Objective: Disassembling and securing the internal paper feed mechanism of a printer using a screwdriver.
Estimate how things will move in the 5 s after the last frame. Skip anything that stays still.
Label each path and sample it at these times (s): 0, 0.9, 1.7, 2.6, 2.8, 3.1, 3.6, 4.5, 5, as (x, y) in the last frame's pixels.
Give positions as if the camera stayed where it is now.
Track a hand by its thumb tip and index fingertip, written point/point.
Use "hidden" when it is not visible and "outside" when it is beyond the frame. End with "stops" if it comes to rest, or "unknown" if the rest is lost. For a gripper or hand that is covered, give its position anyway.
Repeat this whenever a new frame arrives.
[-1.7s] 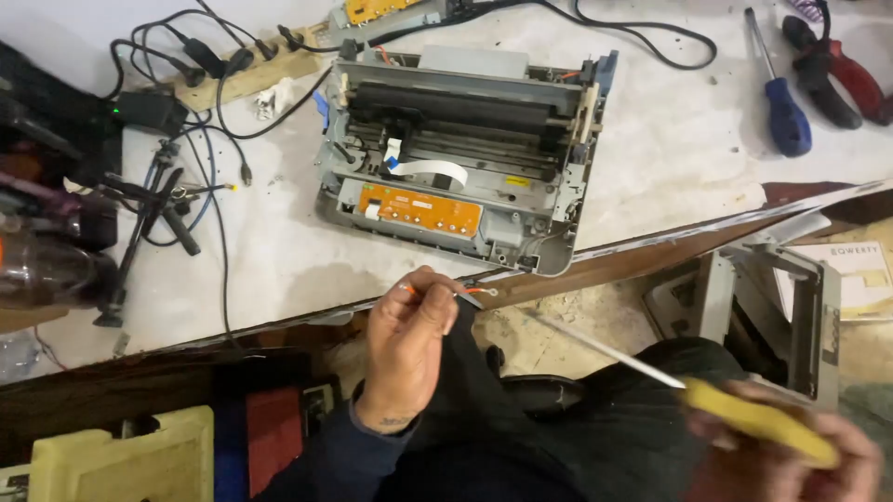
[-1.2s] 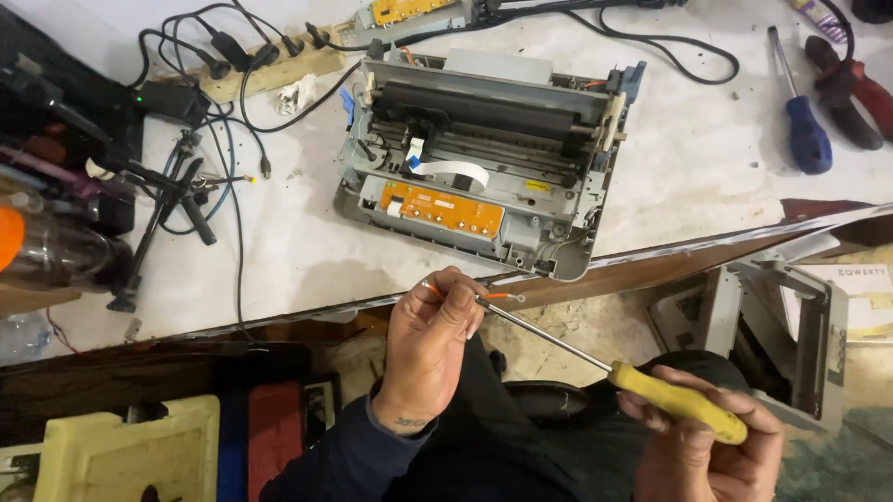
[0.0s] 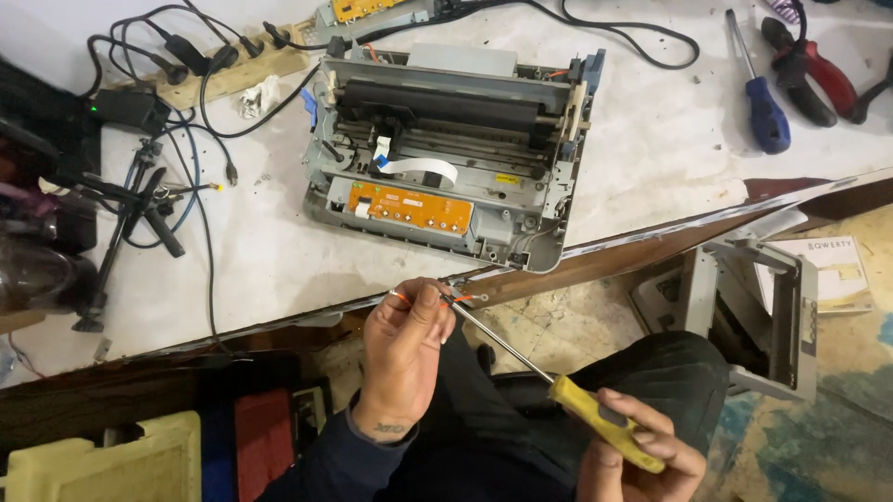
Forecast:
yellow-handled screwdriver: (565, 392) (587, 370) (698, 353) (656, 303) (661, 293) (655, 293) (656, 294) (671, 294) (666, 296)
orange wire with ring terminals: (455, 298) (469, 311) (552, 244) (577, 234) (577, 233) (572, 231) stops
left hand: (433, 293)/(443, 296) (449, 346)/(468, 290) (541, 246)/(537, 244) (543, 235)/(546, 234) (536, 238)/(548, 230) (529, 237)/(547, 231) stops
right hand: (607, 436)/(643, 441) (642, 408)/(644, 385) (752, 405)/(763, 389) (710, 340)/(718, 328) (714, 327)/(722, 317) (707, 325)/(717, 316) (708, 322)/(720, 313) (722, 334)/(745, 321) (717, 336)/(740, 324)

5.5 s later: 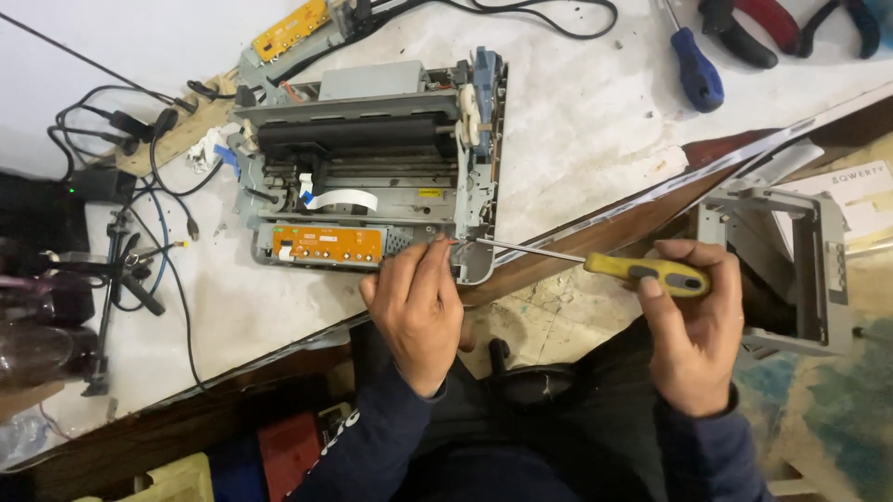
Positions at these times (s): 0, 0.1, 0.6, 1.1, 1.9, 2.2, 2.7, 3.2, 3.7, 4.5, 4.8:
orange wire with ring terminals: (452, 241) (448, 243) (399, 265) (399, 265) hidden hidden hidden hidden hidden hidden hidden
left hand: (439, 248)/(448, 241) (441, 249)/(444, 242) (440, 292)/(396, 291) (442, 249)/(439, 262) (431, 254)/(436, 260) (441, 248)/(433, 260) (433, 247)/(429, 256) (437, 251)/(426, 258) (438, 251)/(430, 256) stops
right hand: (651, 281)/(669, 255) (656, 266)/(667, 251) (655, 250)/(663, 246) (655, 269)/(677, 248) (657, 252)/(663, 260) (649, 269)/(669, 251) (653, 251)/(645, 246) (653, 264)/(668, 231) (683, 231)/(664, 219) (642, 252)/(661, 217) (656, 256)/(675, 219)

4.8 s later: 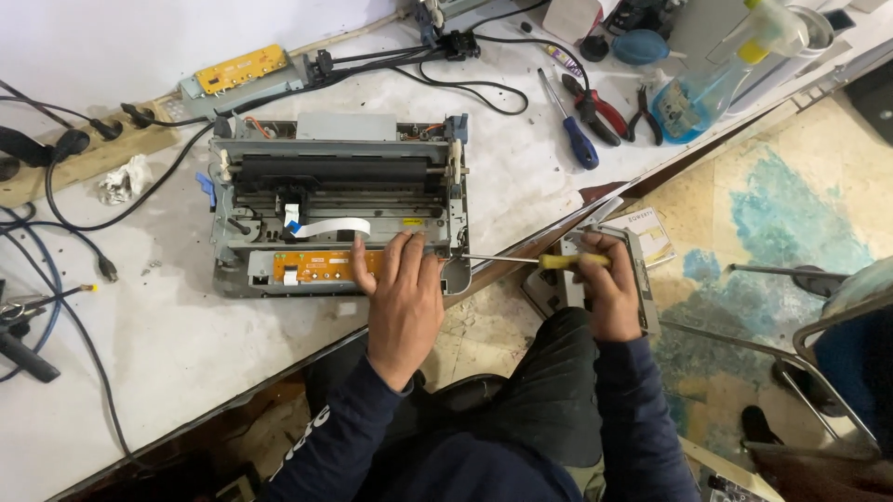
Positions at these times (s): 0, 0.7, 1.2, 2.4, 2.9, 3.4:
right hand: (584, 260)/(589, 236) (596, 240)/(581, 238) (588, 252)/(591, 231) (580, 248)/(584, 238) (576, 253)/(587, 244) (584, 256)/(591, 258)

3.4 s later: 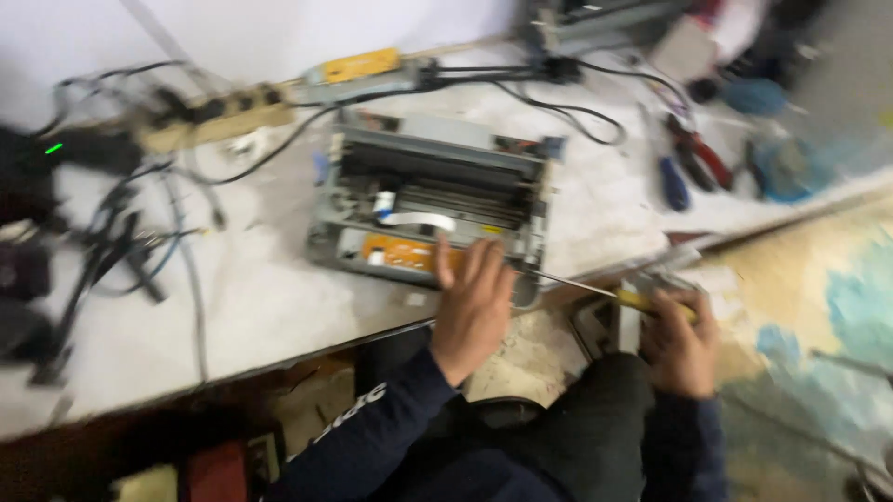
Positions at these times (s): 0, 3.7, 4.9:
yellow-handled screwdriver: (624, 297) (570, 186) (578, 192)
right hand: (659, 297)/(666, 301) (563, 216)/(583, 191) (561, 210)/(576, 192)

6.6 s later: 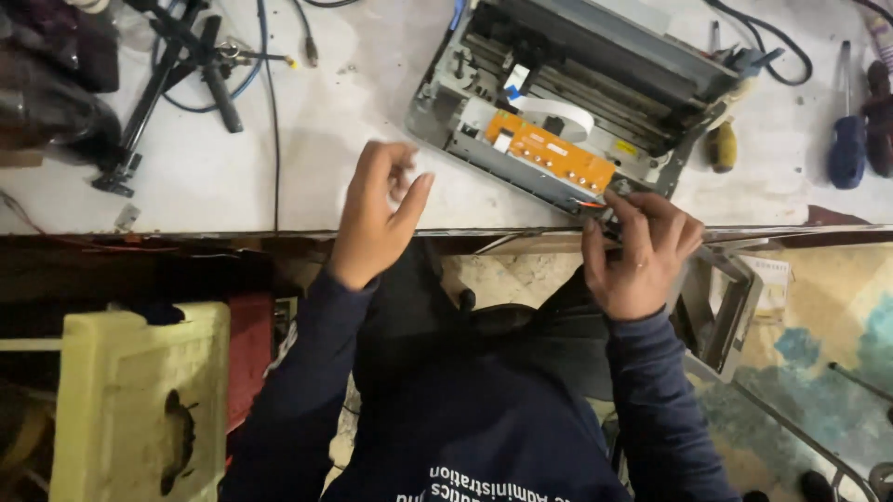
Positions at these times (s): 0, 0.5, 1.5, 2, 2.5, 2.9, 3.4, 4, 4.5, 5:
yellow-handled screwdriver: (721, 125) (721, 125) (721, 125) (721, 125) (721, 125) (721, 125) (721, 125) (726, 114) (807, 141) outside
orange wire with ring terminals: (593, 205) (627, 214) (637, 198) stops
open grey printer chassis: (575, 100) (572, 100) (569, 99) (579, 89) (591, 89) (593, 89) (611, 85) (606, 80) (593, 86) (614, 91)
left hand: (428, 175)/(416, 159) (445, 150)/(434, 117) (426, 134)/(404, 92) (429, 135)/(414, 95) (435, 138)/(421, 99) (436, 138)/(429, 100) (440, 138)/(434, 102) (440, 137)/(432, 103) (437, 142)/(424, 107) (513, 190)/(426, 96)
right hand: (592, 215)/(607, 196) (611, 238)/(610, 231) (627, 262)/(668, 232) (637, 258)/(675, 225) (638, 259)/(675, 225) (626, 262)/(664, 230) (640, 259)/(670, 229) (705, 148)/(763, 125) unknown

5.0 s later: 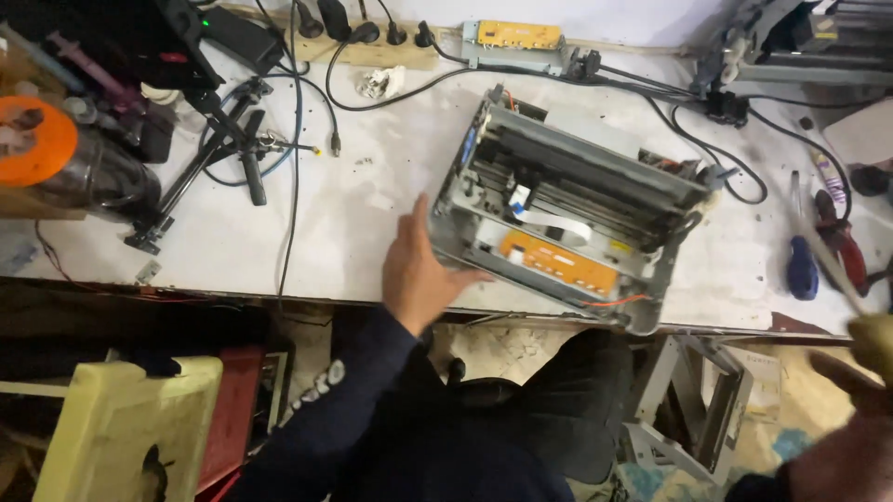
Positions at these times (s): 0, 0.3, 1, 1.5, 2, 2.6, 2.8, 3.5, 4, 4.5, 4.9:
yellow-handled screwdriver: (865, 323) (663, 307) (554, 275) (542, 262) (539, 255) (522, 280) (512, 287) (536, 245) (539, 229) (538, 235) (540, 238)
open grey printer chassis: (572, 212) (601, 217) stops
left hand: (494, 278)/(423, 193) (536, 314)/(476, 252) (484, 306)/(462, 264) (461, 271)/(464, 247) (462, 266)/(467, 243) (477, 269)/(484, 247) (501, 294)/(505, 255) (537, 272)/(561, 223) (560, 253)/(526, 248) (551, 252)/(521, 251) (547, 262)/(534, 246)
right hand: (881, 380)/(869, 329) (715, 347)/(801, 337) (556, 281)/(575, 249) (547, 270)/(556, 230) (540, 264)/(549, 227) (520, 292)/(522, 259) (513, 303)/(512, 273) (524, 239)/(529, 199) (549, 227)/(557, 175) (530, 241)/(555, 181) (518, 273)/(556, 179)

